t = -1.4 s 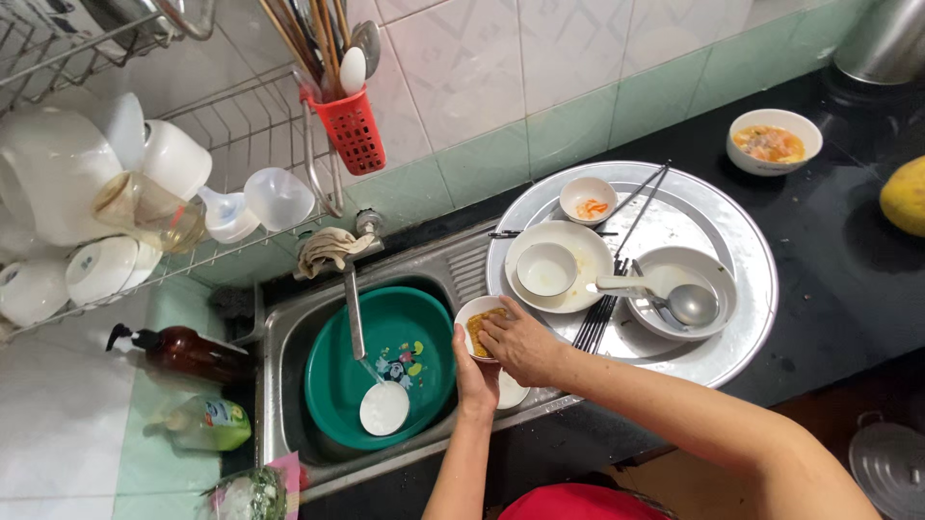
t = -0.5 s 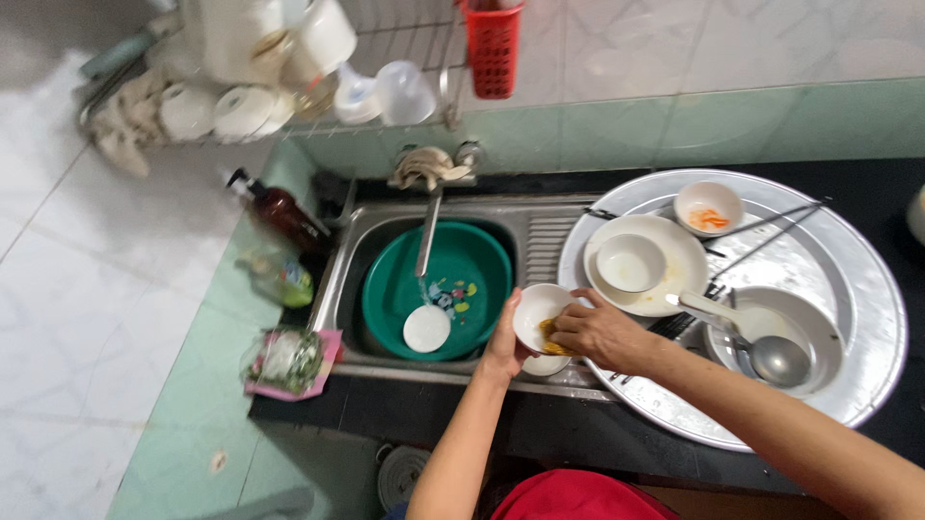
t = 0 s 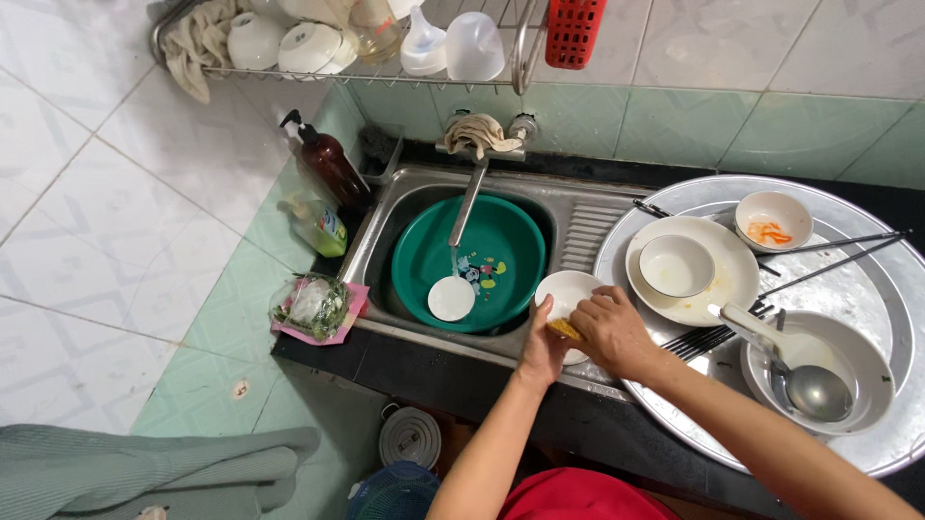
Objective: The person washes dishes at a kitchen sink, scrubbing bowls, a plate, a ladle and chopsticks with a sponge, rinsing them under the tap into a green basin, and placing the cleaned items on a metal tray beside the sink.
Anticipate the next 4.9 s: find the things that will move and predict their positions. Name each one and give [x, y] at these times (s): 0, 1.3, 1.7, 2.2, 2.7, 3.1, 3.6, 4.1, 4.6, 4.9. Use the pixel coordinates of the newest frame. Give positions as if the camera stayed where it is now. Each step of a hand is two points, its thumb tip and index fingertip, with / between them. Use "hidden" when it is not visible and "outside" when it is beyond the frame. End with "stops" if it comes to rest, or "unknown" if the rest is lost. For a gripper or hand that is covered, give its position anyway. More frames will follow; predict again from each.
small white bowl: [568, 303] [569, 286] [555, 298] [561, 295] [557, 287] [558, 296] [553, 263] [534, 289] [549, 269] [552, 274]
yellow-brown sponge: [564, 329] [553, 312] [553, 316] [571, 325] [536, 311] [569, 300] [522, 278] [539, 287] [542, 281] [532, 275]
left hand: [543, 300]/[561, 289] [531, 282]/[546, 272] [519, 276]/[551, 278] [535, 291]/[550, 278] [515, 278]/[553, 275] [534, 270]/[561, 276] [515, 252]/[537, 250] [518, 253]/[545, 266] [520, 247]/[539, 245] [524, 251]/[544, 255]
right hand: [568, 340]/[573, 321] [555, 319]/[547, 298] [570, 333]/[545, 317] [574, 331]/[575, 317] [552, 328]/[535, 302] [588, 323]/[565, 308] [526, 295]/[519, 266] [562, 309]/[537, 292] [541, 305]/[532, 283] [522, 313]/[524, 264]

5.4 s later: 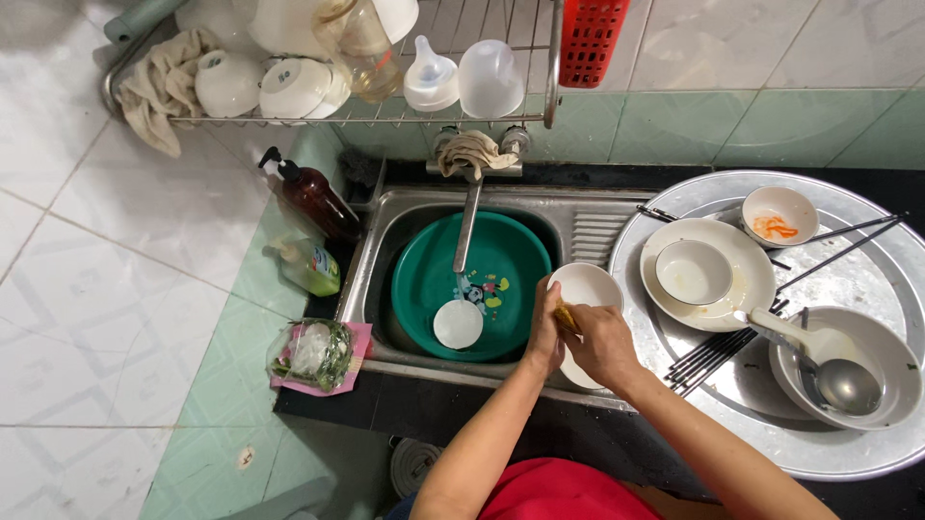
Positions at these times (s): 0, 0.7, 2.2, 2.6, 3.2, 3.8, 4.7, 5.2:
small white bowl: [584, 296] [593, 304] [599, 330] [606, 327] [602, 332] [590, 317] [599, 323] [600, 319]
yellow-brown sponge: [565, 318] [595, 336] [614, 337] [610, 363] [625, 337] [585, 349] [597, 332] [600, 360]
left hand: [551, 287]/[561, 275] [566, 305]/[576, 288] [569, 306]/[593, 306] [586, 334]/[581, 312] [574, 318]/[595, 308] [550, 319]/[563, 303] [574, 312]/[582, 304] [563, 316]/[572, 302]
right hand: [565, 333]/[565, 319] [602, 343]/[600, 330] [639, 356]/[613, 349] [617, 372]/[606, 354] [649, 359]/[629, 349] [606, 369]/[578, 346] [619, 376]/[584, 334] [606, 373]/[586, 351]

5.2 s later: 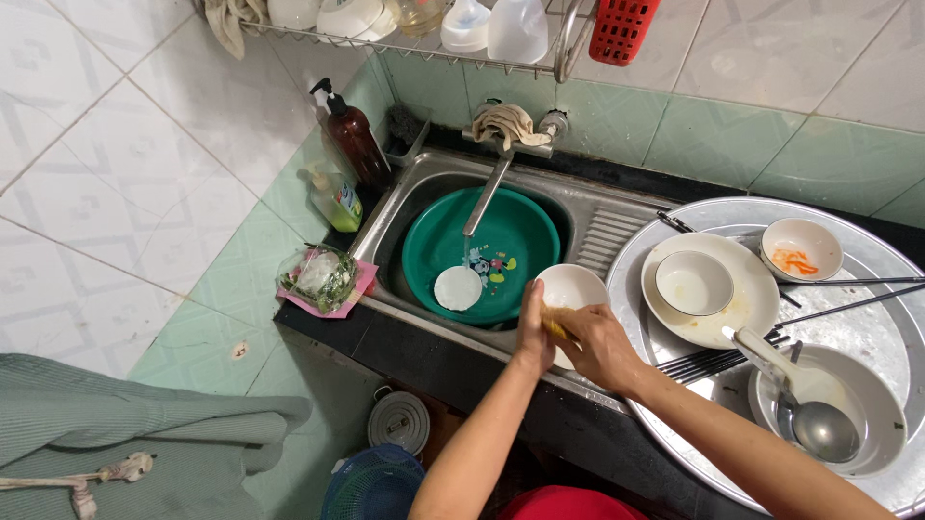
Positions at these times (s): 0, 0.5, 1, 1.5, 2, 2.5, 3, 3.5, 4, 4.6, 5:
small white bowl: [571, 296] [569, 313] [576, 305] [568, 314] [563, 305] [566, 304] [564, 306] [548, 290] [552, 278] [564, 282] [560, 303]
yellow-brown sponge: [556, 329] [580, 358] [582, 342] [575, 326] [555, 328] [581, 332] [573, 300] [549, 301] [539, 309] [543, 306] [570, 311]
left hand: [535, 284]/[551, 277] [582, 313]/[554, 291] [584, 304]/[556, 281] [544, 294]/[563, 290] [534, 289]/[544, 279] [554, 300]/[545, 282] [543, 279]/[556, 282] [527, 260]/[544, 264] [531, 263]/[541, 255] [536, 266]/[550, 260] [544, 265]/[567, 277]
right hand: [559, 343]/[545, 317] [569, 365]/[563, 345] [565, 354]/[564, 329] [590, 353]/[579, 345] [573, 349]/[550, 330] [571, 339]/[565, 322] [599, 335]/[565, 313] [556, 327]/[540, 307] [530, 319]/[534, 294] [536, 314]/[538, 285] [577, 337]/[559, 317]

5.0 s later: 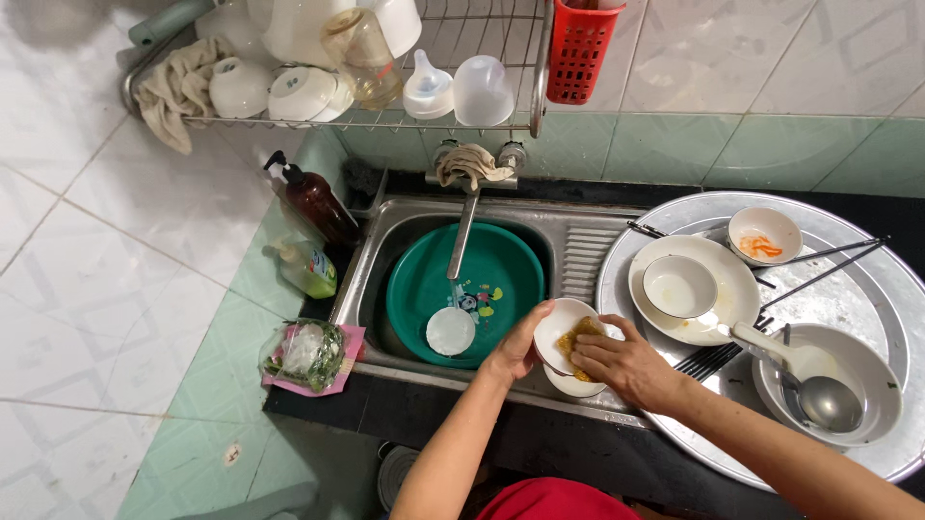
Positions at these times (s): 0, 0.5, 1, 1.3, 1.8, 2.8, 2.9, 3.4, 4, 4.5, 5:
small white bowl: [568, 335] [572, 318] [559, 317] [565, 327] [573, 337] [554, 309] [576, 297] [578, 328] [572, 329] [549, 307] [500, 303]
yellow-brown sponge: [581, 344] [560, 353] [568, 350] [564, 348] [590, 344] [598, 344] [590, 335] [609, 305] [600, 310] [580, 320] [562, 317]
left hand: [545, 302]/[568, 307] [543, 315]/[551, 300] [544, 325]/[546, 309] [546, 319]/[554, 311] [559, 322]/[560, 314] [549, 322]/[568, 308] [562, 327]/[582, 313] [579, 322]/[567, 320] [562, 305]/[553, 304] [538, 284]/[538, 280] [488, 302]/[503, 298]
right hand: [594, 368]/[572, 352] [564, 369]/[555, 344] [576, 363]/[564, 348] [583, 374]/[560, 334] [614, 365]/[585, 351] [599, 380]/[595, 334] [580, 384]/[575, 343] [622, 306]/[590, 302] [610, 327]/[606, 302] [587, 315]/[577, 306] [587, 302]/[570, 300]

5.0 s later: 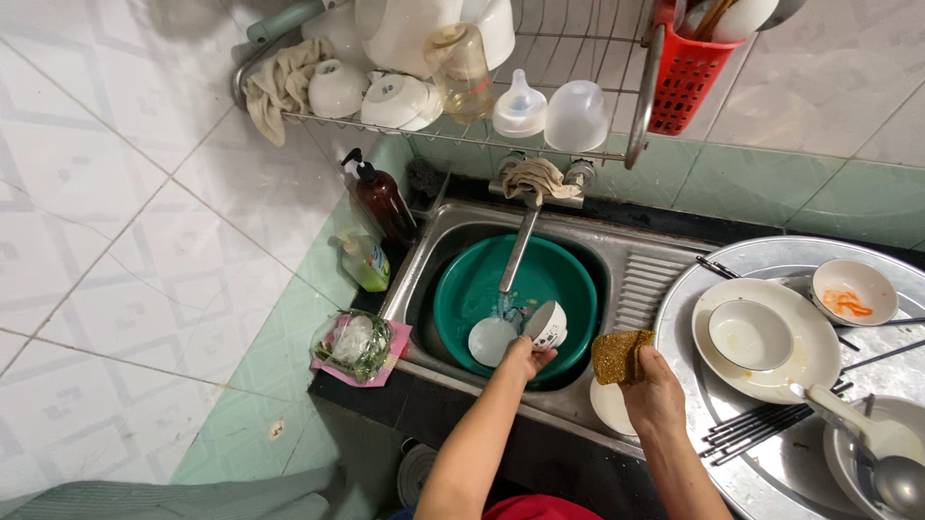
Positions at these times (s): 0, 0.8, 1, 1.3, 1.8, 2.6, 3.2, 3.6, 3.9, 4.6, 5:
yellow-brown sponge: [620, 357] [624, 364] [632, 367] [640, 364] [651, 380] [793, 449] [749, 428] [694, 390] [627, 407] [664, 364] [652, 356]
small white bowl: [749, 335] [749, 335] [749, 335] [749, 335] [749, 335] [752, 338] [747, 310] [610, 306] [576, 328] [584, 344] [641, 348]
left hand: [539, 327]/[555, 325] [542, 236]/[533, 211] [529, 217]/[517, 173] [525, 243]/[519, 192] [630, 309]/[626, 287] [737, 342]/[739, 309] [749, 321]/[775, 300] [616, 324]/[595, 298] [576, 349]/[567, 321] [573, 348]/[560, 332] [609, 343]/[627, 333]
right hand: [649, 346]/[630, 340] [653, 358]/[640, 349] [662, 360]/[647, 353] [663, 358]/[655, 348] [671, 378]/[665, 365] [825, 454]/[808, 434] [769, 428]/[755, 411] [699, 406]/[692, 378] [638, 414]/[618, 398] [669, 361]/[658, 347] [643, 433]/[622, 366]

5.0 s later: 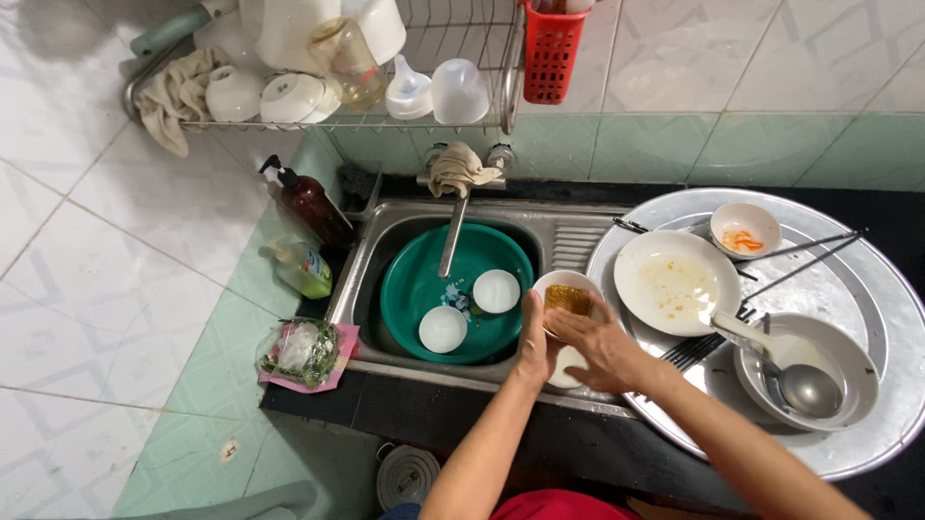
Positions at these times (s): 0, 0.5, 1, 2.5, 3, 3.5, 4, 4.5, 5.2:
yellow-brown sponge: [568, 302] [578, 315] [569, 287] [565, 310] [551, 297] [560, 327] [546, 309] [573, 344] [555, 339]
left hand: [528, 295]/[548, 288] [549, 298]/[570, 293] [530, 287]/[560, 282] [514, 289]/[551, 283] [521, 295]/[539, 279] [514, 285]/[541, 275] [523, 300]/[543, 281] [527, 297]/[558, 297] [520, 292]/[553, 292]
right hand: [569, 371]/[543, 315] [568, 334]/[568, 315] [596, 328]/[564, 322] [572, 340]/[567, 326] [568, 348]/[539, 299] [575, 334]/[561, 322] [546, 321]/[543, 305] [594, 350]/[567, 337] [573, 353]/[555, 339]

